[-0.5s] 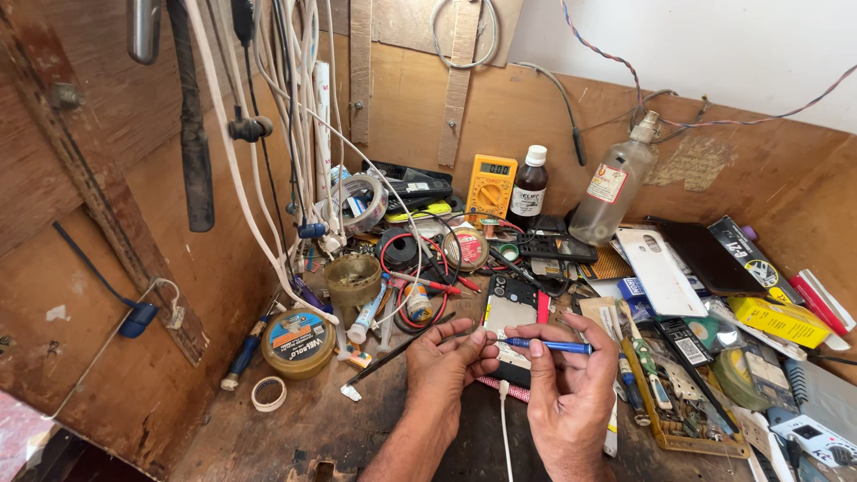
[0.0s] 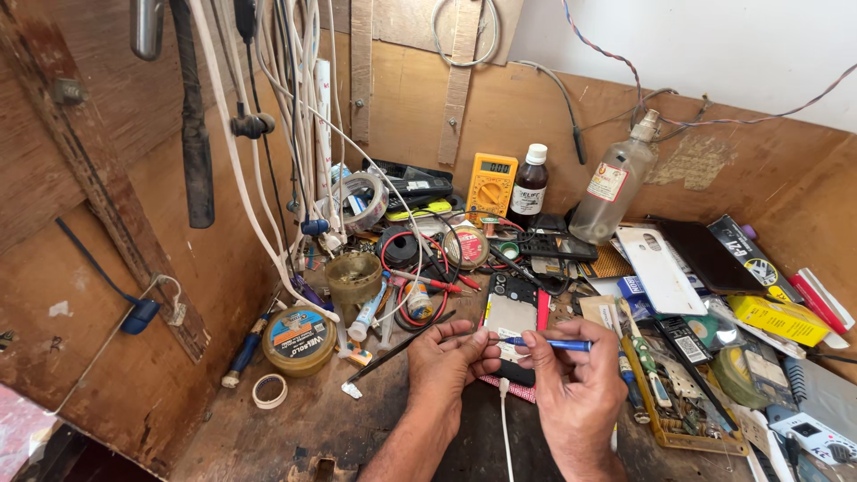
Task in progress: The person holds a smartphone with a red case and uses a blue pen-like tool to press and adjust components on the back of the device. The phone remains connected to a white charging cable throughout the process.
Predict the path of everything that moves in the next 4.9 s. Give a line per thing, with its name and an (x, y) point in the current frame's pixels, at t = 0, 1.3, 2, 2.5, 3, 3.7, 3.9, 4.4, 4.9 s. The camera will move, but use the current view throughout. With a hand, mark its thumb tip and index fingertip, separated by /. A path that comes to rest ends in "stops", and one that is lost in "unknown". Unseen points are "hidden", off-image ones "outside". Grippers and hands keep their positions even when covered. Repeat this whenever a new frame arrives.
blue pen-like screwdriver: (546, 344) (563, 348) (551, 353) (547, 353) (543, 350) (534, 349) (532, 341) (525, 329) (522, 328)
left hand: (480, 332)/(467, 325) (478, 344)/(467, 326) (483, 359)/(471, 331) stops
right hand: (533, 338)/(559, 323) (560, 341)/(583, 324) (547, 347)/(568, 329) (545, 346)/(565, 328) (541, 347)/(559, 326) (532, 346)/(545, 324) (522, 340)/(540, 322) (514, 331)/(532, 309) (512, 327)/(532, 305)

